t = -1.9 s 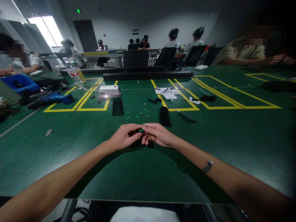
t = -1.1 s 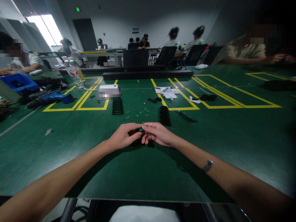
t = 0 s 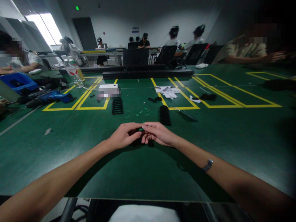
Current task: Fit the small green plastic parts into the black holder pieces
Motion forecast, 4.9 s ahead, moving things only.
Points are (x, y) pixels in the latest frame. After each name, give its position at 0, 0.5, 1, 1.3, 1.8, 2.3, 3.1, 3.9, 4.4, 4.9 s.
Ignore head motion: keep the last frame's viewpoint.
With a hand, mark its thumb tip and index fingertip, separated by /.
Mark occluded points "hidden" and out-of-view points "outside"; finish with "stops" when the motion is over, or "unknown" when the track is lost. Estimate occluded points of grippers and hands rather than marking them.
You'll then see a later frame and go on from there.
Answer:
right hand: (143, 127)/(141, 131) (143, 127)/(141, 131) (143, 127)/(141, 131) (142, 127)/(141, 131) (142, 127)/(141, 131) (143, 127)/(142, 131) (143, 130)/(140, 131) (143, 132)/(137, 130) (143, 132)/(136, 130) (144, 134)/(136, 133)

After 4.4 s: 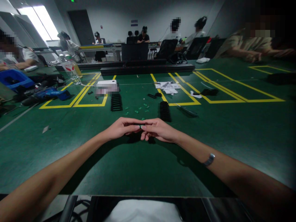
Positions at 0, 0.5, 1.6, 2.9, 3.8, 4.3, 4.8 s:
right hand: (142, 129)/(135, 126) (143, 131)/(136, 130) (146, 133)/(136, 131) (147, 126)/(142, 129) (146, 126)/(141, 129) stops

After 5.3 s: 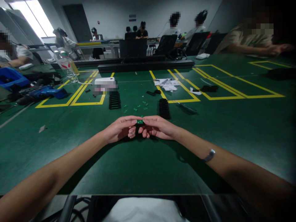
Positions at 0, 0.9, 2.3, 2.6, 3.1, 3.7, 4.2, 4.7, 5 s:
right hand: (144, 121)/(140, 125) (142, 118)/(142, 119) (143, 119)/(143, 119) (143, 118)/(143, 119) (142, 118)/(142, 120) stops

